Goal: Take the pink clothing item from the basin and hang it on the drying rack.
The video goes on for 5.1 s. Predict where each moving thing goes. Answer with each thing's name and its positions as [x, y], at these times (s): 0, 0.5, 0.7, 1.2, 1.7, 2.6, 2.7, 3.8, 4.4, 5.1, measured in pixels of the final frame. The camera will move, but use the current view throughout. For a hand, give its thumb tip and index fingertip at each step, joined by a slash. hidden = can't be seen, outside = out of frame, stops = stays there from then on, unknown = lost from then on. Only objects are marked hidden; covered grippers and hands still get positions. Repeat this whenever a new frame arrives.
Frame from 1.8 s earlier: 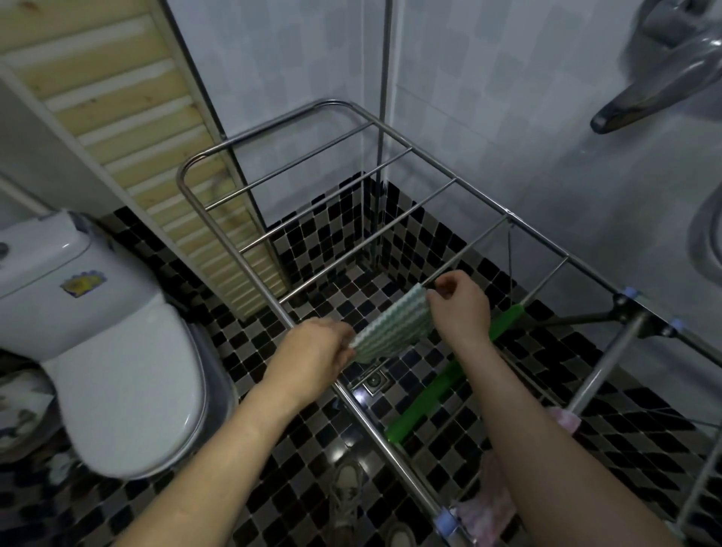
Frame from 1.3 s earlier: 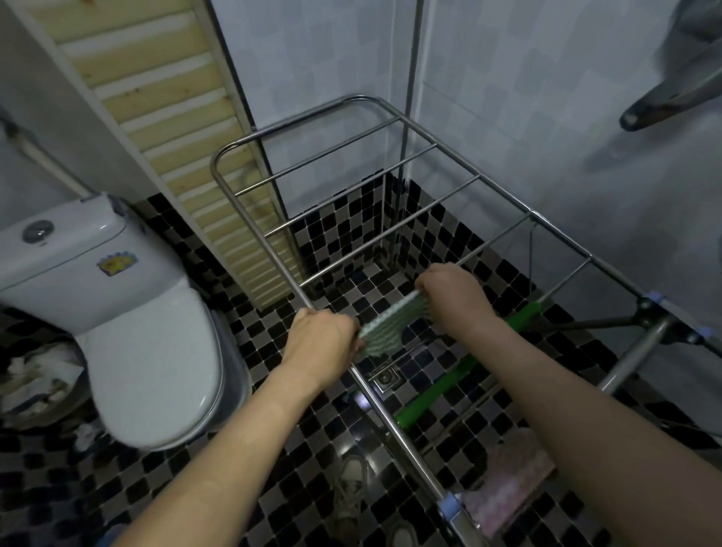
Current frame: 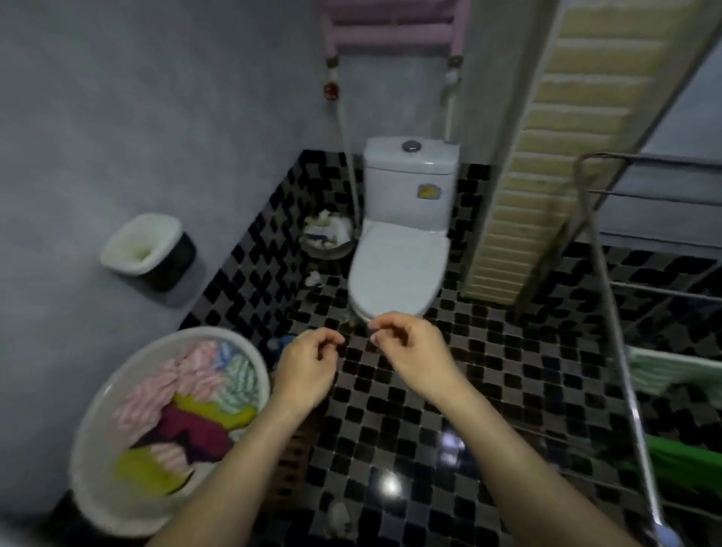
green and white zigzag cloth: [237, 383] [237, 383] [237, 383] [225, 403] [203, 384] [203, 404] [208, 405] [246, 341] [407, 324] [675, 344]
pink and white zigzag cloth: [147, 400] [147, 400] [147, 400] [147, 400] [109, 425] [150, 414] [134, 417] [166, 342] [285, 285] [675, 237]
pink and white zigzag cloth: [197, 372] [197, 372] [197, 372] [197, 372] [197, 372] [203, 401] [210, 401] [251, 357] [391, 319] outside
left hand: [331, 344]/[346, 338] [192, 418]/[195, 395] [202, 406]/[199, 382] [125, 415]/[124, 402] [131, 387]/[135, 380] [119, 428]/[120, 419] [97, 423]/[93, 413] [127, 312]/[134, 309] [285, 229]/[294, 234] [659, 157]/[674, 152]
right hand: [379, 332]/[366, 328] [235, 399]/[227, 377] [221, 415]/[205, 375] [205, 381]/[203, 382] [179, 344]/[170, 351] [138, 373]/[142, 386] [141, 372]/[148, 386] [118, 294]/[127, 309] [301, 251]/[329, 247] outside

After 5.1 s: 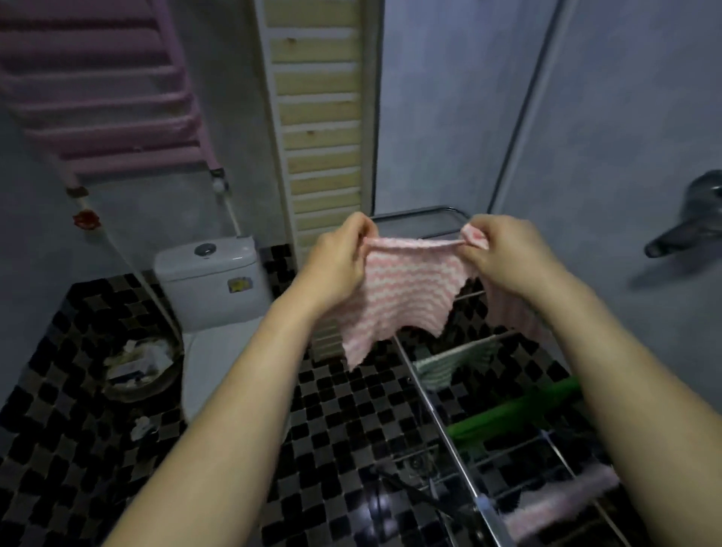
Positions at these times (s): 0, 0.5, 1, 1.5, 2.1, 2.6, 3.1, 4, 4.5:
green and white zigzag cloth: [430, 352] [520, 305] [478, 323] [490, 322] [473, 334] [473, 333] [473, 308] [504, 277] [470, 249]
pink and white zigzag cloth: [400, 288] [438, 291] [418, 296] [428, 314] [424, 316] [428, 317] [434, 307] [415, 320] [415, 320]
pink and white zigzag cloth: [510, 307] [495, 295] [459, 311] [477, 311] [457, 322] [461, 321] [468, 293] [440, 252] [429, 231]
left hand: [366, 242]/[373, 237] [427, 263]/[430, 268] [396, 278]/[398, 281] [410, 298]/[403, 298] [402, 299]/[400, 304] [405, 304]/[405, 305] [418, 290]/[420, 292] [453, 215]/[474, 203] [415, 244]/[419, 233]
right hand: [459, 248]/[477, 250] [481, 257]/[484, 263] [454, 273]/[457, 283] [470, 279]/[478, 286] [461, 296]/[467, 298] [466, 294]/[470, 296] [481, 261]/[474, 266] [477, 222]/[477, 211] [455, 201]/[449, 201]

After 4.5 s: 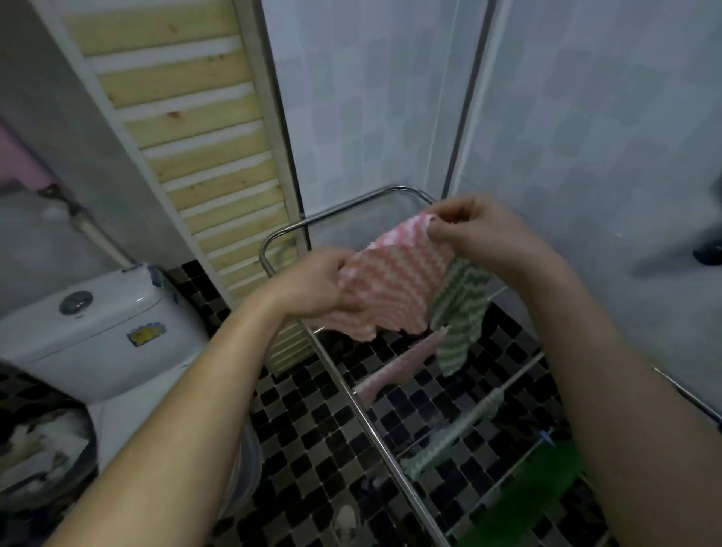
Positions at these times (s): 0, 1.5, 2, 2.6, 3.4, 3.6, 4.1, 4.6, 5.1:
green and white zigzag cloth: [460, 310] [434, 342] [434, 345] [451, 337] [529, 370] [533, 388] [529, 328] [510, 300] [491, 318]
pink and white zigzag cloth: [389, 282] [357, 306] [354, 310] stops
left hand: [370, 303]/[372, 279] [331, 316]/[328, 316] [330, 318]/[327, 312] [443, 324]/[442, 307] [533, 348]/[536, 343] [566, 356]/[568, 338] [510, 317]/[525, 320] [480, 294]/[499, 289] [469, 302]/[467, 298]
right hand: [422, 226]/[413, 233] [387, 286]/[401, 297] [388, 277]/[396, 282] [418, 286]/[414, 281] [587, 354]/[584, 350] [607, 369]/[593, 352] [578, 300]/[577, 296] [542, 274]/[540, 255] [525, 278]/[522, 272]

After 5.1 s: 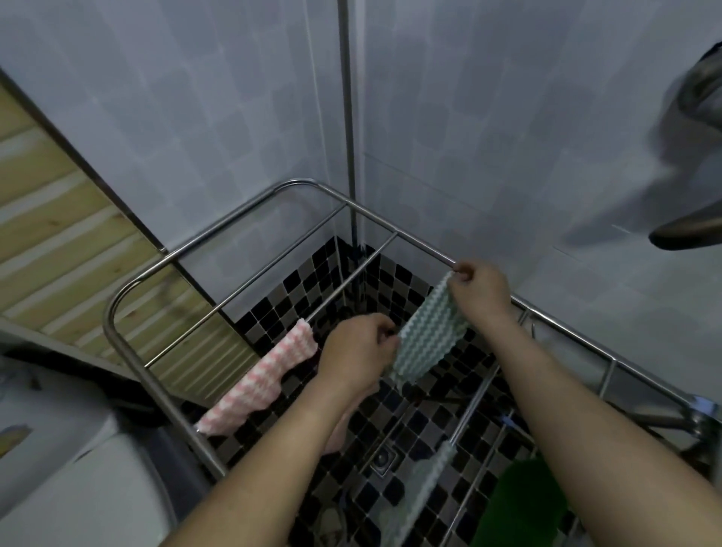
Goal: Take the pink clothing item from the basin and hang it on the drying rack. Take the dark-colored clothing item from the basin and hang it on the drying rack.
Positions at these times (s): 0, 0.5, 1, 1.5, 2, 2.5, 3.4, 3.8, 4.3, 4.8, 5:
pink and white zigzag cloth: [341, 432] hidden hidden hidden [348, 408] [323, 445] hidden hidden hidden hidden hidden
left hand: [397, 331]/[395, 322] [392, 327]/[401, 326] [404, 338]/[402, 328] [394, 347]/[395, 335] [313, 445]/[314, 423] [278, 502]/[281, 460] unknown
right hand: [458, 276]/[454, 267] [467, 275]/[465, 281] [455, 280]/[446, 266] [442, 313]/[429, 288] [383, 375]/[365, 355] [352, 411]/[344, 383] unknown

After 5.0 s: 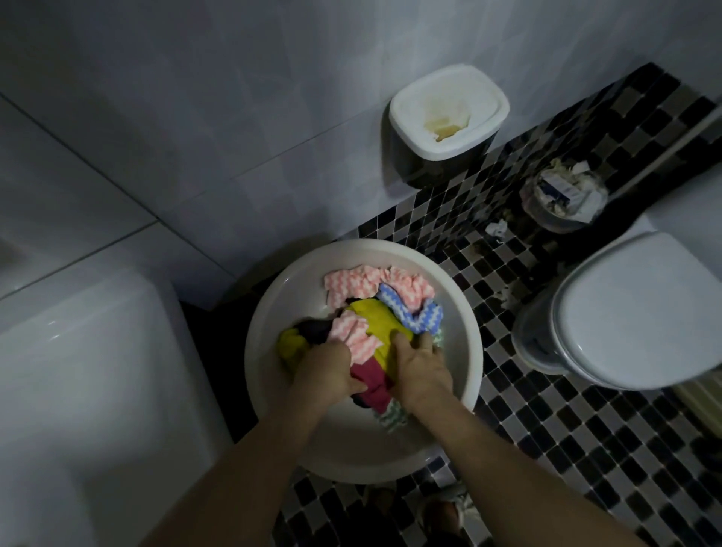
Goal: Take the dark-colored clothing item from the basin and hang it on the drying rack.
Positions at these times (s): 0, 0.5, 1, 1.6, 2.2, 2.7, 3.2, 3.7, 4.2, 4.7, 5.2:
pink and white zigzag cloth: [354, 335] [355, 371] [368, 332] [503, 358] outside outside hidden outside hidden outside outside
dark grey and magenta cloth: [371, 383] [381, 364] [425, 338] [698, 487] hidden hidden hidden hidden hidden hidden hidden
left hand: [367, 382]/[343, 370] [379, 342]/[379, 343] [389, 265]/[401, 285] [627, 385]/[624, 310] unknown
right hand: [399, 379]/[396, 337] [379, 372]/[377, 342] [438, 280]/[417, 295] [605, 309]/[570, 302] unknown

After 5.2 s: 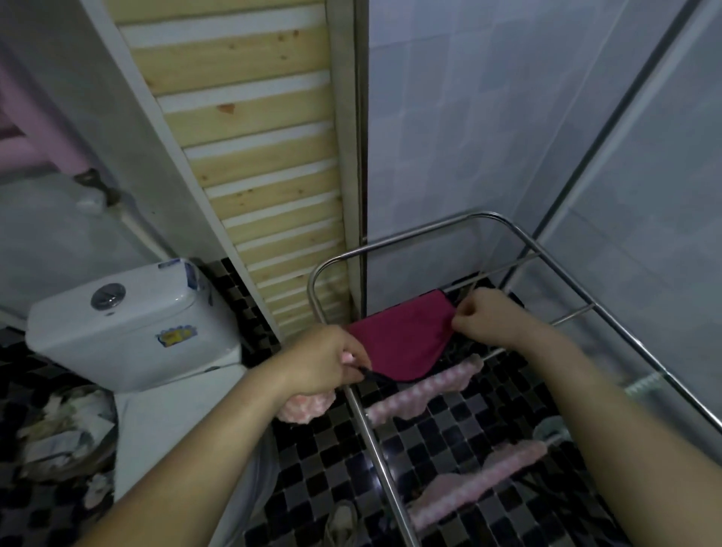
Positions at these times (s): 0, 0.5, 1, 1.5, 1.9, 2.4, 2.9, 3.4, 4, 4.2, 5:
pink and white zigzag cloth: [308, 403] [325, 366] [300, 382] [301, 388] [298, 360] [398, 393] [486, 458] [531, 312] [511, 295] [499, 273] [493, 277]
dark grey and magenta cloth: [403, 335] [388, 324] [388, 317] [390, 321] [374, 306] stops
left hand: [361, 374]/[374, 366] [347, 321]/[344, 327] [333, 318]/[331, 323] [345, 322]/[340, 323] [311, 314]/[317, 281] [391, 362]/[399, 294] [444, 390]/[446, 379] [485, 282]/[482, 272] [476, 281]/[493, 267] [453, 267]/[476, 270] [455, 268]/[459, 274]
right hand: [457, 320]/[476, 326] [437, 286]/[447, 293] [441, 296]/[445, 288] [441, 287]/[444, 288] [420, 274]/[412, 272] [426, 334]/[419, 336] [565, 409]/[552, 375] [636, 294]/[623, 288] [563, 275]/[553, 255] [547, 230]/[553, 216] [533, 258]/[526, 267]

